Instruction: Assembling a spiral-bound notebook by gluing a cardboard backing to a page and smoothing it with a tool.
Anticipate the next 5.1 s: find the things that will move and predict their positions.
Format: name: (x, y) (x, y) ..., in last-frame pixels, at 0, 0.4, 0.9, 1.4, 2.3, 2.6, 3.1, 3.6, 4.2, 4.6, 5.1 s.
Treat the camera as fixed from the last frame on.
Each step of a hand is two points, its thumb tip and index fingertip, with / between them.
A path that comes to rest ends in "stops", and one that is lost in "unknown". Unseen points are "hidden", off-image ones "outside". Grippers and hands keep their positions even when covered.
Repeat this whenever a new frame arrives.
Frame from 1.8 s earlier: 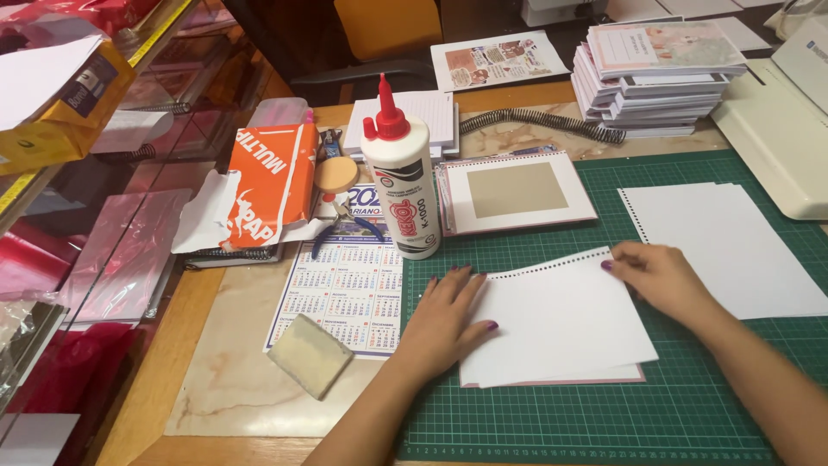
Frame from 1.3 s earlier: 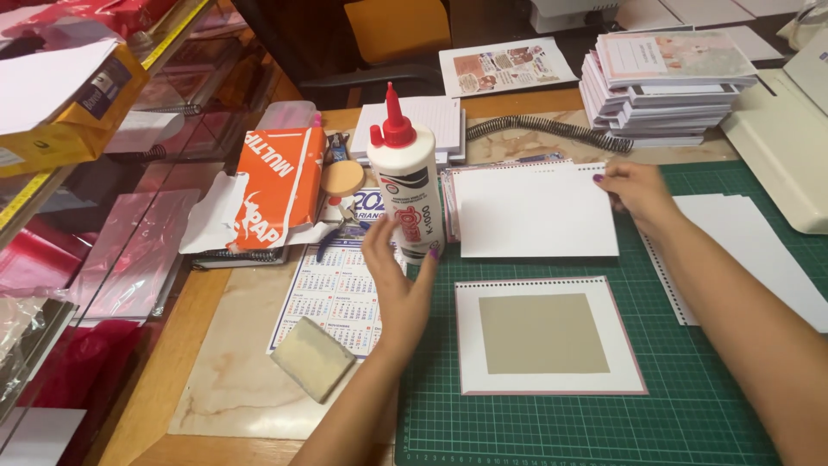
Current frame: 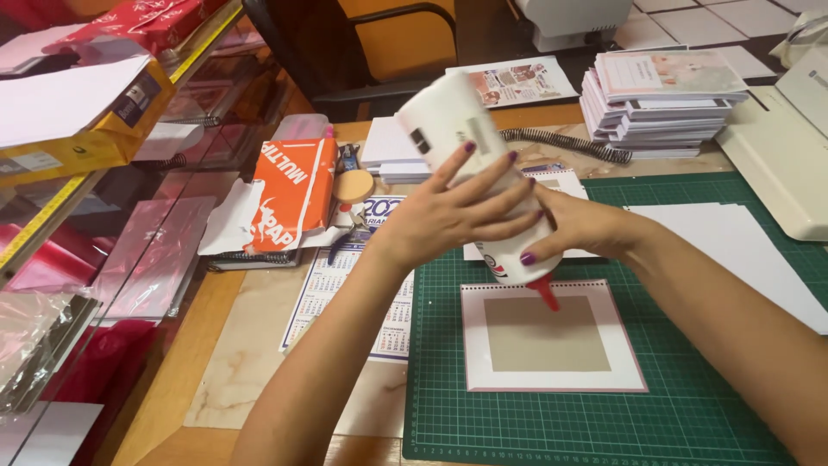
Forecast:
white glue bottle with red nozzle: (479, 181) (556, 163) (552, 173) (516, 186) (517, 189) (517, 188) (531, 188) (552, 189) (582, 189) (599, 188) (622, 188)
left hand: (479, 195)/(539, 212) (482, 211)/(496, 172) (557, 385)/(573, 338) (555, 389)/(570, 342) stops
right hand: (523, 264)/(488, 192) (523, 221)/(533, 155) (546, 199)/(536, 164) (503, 214)/(498, 177) (507, 214)/(499, 179) (508, 213)/(501, 179) (521, 213)/(516, 177) (543, 214)/(539, 174) (573, 215)/(570, 173) (590, 215)/(585, 175) (612, 216)/(609, 174)

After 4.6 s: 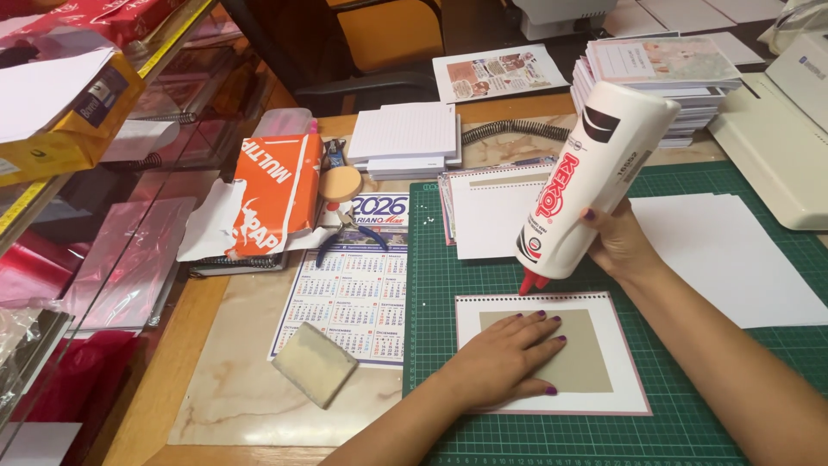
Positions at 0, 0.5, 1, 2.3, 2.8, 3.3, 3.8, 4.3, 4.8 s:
white glue bottle with red nozzle: (591, 183) (615, 182) (639, 183) (687, 178) (691, 177) (700, 165) (548, 190) (522, 195) (544, 193)
right hand: (583, 211)/(576, 168) (605, 211)/(600, 167) (630, 212)/(623, 169) (673, 206)/(669, 159) (676, 207)/(678, 159) (681, 198)/(678, 148) (537, 213)/(543, 176) (508, 213)/(516, 179) (530, 212)/(542, 179)

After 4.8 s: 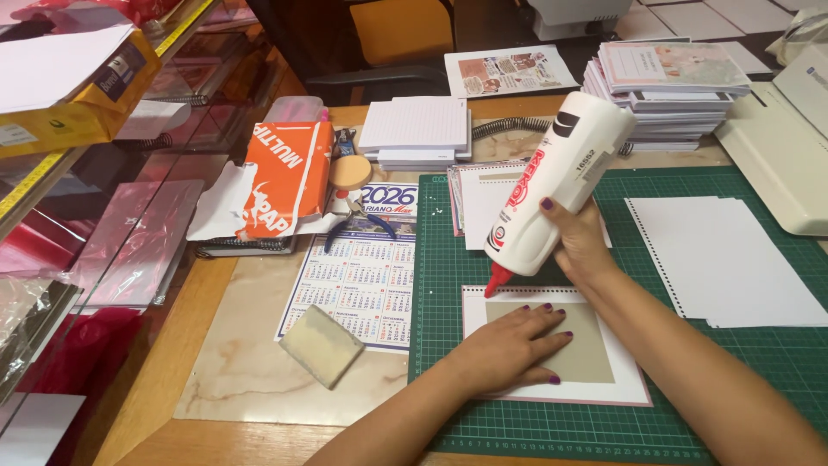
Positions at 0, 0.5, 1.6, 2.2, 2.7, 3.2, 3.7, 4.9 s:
white glue bottle with red nozzle: (556, 185) (606, 187) (730, 201) (752, 212) (750, 231) (732, 247) (717, 257) (710, 210)
left hand: (556, 380)/(570, 334) (558, 384)/(566, 337) (560, 385)/(568, 338) (559, 385)/(567, 338) (558, 384)/(567, 340) (557, 383)/(566, 338) (557, 384)/(567, 338) (550, 353)/(557, 318)
right hand: (543, 202)/(554, 172) (591, 205)/(596, 175) (709, 217)/(723, 186) (733, 227)/(742, 198) (735, 245)/(734, 217) (725, 260)/(720, 227) (715, 269)/(706, 231) (724, 224)/(699, 187)

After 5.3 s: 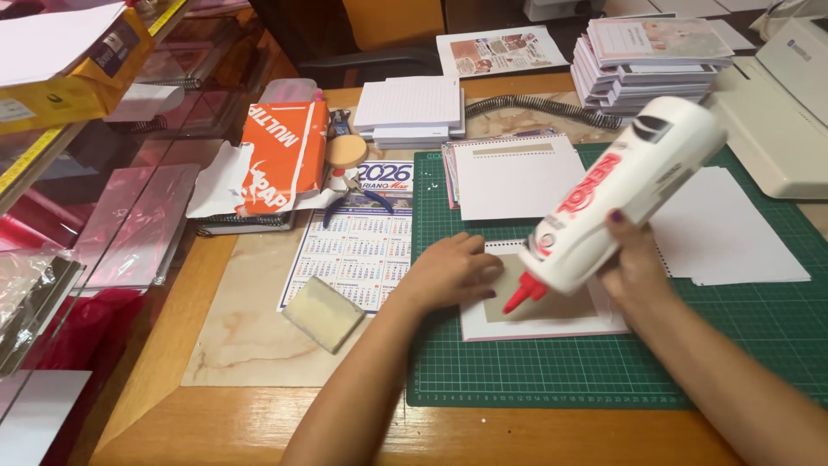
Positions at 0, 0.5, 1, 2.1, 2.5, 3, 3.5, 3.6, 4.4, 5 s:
white glue bottle with red nozzle: (618, 197) (564, 215) (564, 219) (626, 217) (664, 215) (714, 210) (714, 191) (702, 184) (569, 170) (570, 178)
left hand: (494, 293)/(499, 264) (487, 292)/(474, 281) (486, 293)/(468, 283) (490, 293)/(496, 272) (488, 295)/(498, 273) (487, 296)/(496, 273) (487, 296)/(496, 273) (487, 297)/(496, 274) (450, 280)/(428, 275) (452, 281)/(430, 277)
right hand: (606, 207)/(604, 182) (542, 224)/(558, 201) (536, 227)/(559, 203) (596, 227)/(623, 202) (642, 232)/(655, 197) (687, 231)/(704, 187) (684, 217)/(700, 171) (675, 209)/(687, 166) (532, 169)/(588, 157) (528, 177)/(588, 165)

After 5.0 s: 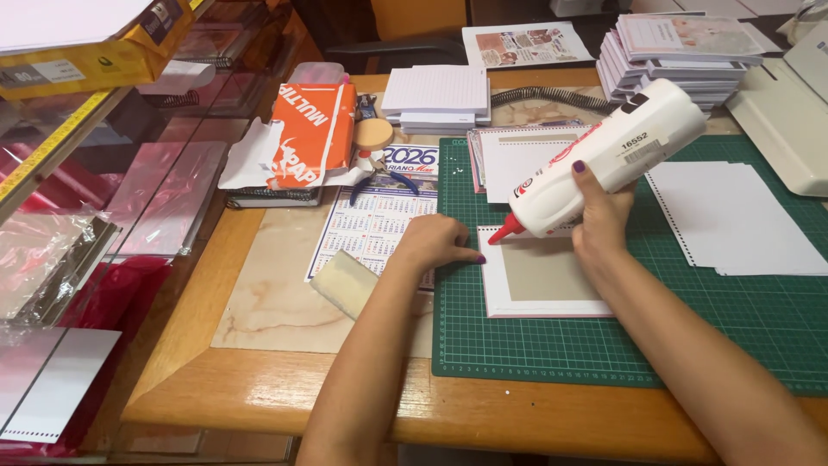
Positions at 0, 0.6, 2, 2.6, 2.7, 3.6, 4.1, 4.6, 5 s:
white glue bottle with red nozzle: (604, 159) (600, 170) (597, 195) (606, 186) (604, 183) (460, 164) (436, 103) (440, 117) (444, 117)
left hand: (480, 258)/(458, 253) (480, 258)/(457, 253) (479, 257)/(459, 254) (480, 258)/(459, 253) (480, 258)/(459, 253) (471, 201)/(435, 132) (462, 130)/(413, 89) (467, 123)/(418, 104) (462, 145)/(413, 110)
right hand: (564, 156)/(622, 148) (569, 165)/(615, 156) (567, 194)/(598, 180) (569, 194)/(606, 170) (565, 191)/(609, 163) (483, 124)/(446, 144) (466, 127)/(442, 165) (544, 168)/(528, 171) (602, 210)/(588, 209)

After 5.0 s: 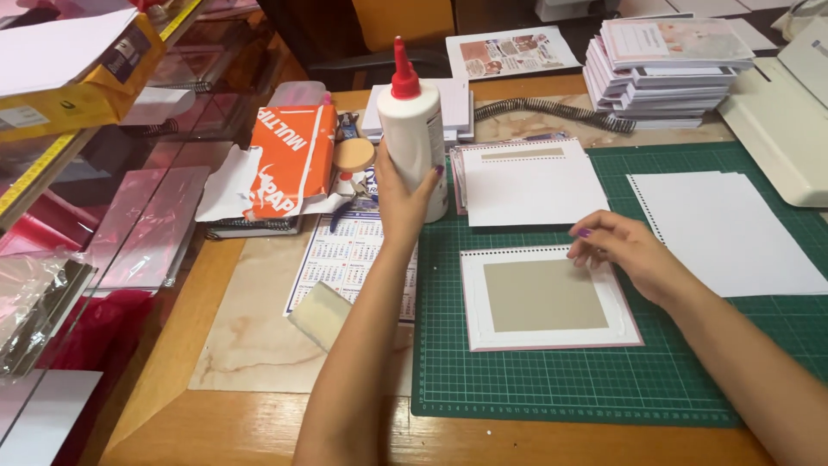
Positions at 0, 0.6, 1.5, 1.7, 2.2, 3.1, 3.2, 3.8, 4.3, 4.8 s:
pink-edged cardboard notebook cover: (546, 296) (546, 296) (543, 292) (544, 291) (550, 286) (519, 234) (522, 242) (508, 253) (504, 256) (504, 258)
left hand: (437, 171)/(385, 137) (462, 250)/(431, 218) (439, 245)/(428, 223) (436, 243)/(425, 224) (417, 238)/(419, 219) (501, 251)/(463, 221) (498, 255)/(463, 219) (491, 244)/(467, 191) (485, 246)/(464, 190) (483, 250)/(465, 193)
right hand: (584, 233)/(570, 232) (630, 248)/(622, 240) (635, 253)/(637, 233) (622, 259)/(618, 231) (631, 259)/(637, 223) (620, 272)/(635, 214) (643, 257)/(637, 210) (600, 198)/(581, 172) (598, 202)/(573, 177) (578, 234)/(559, 202)

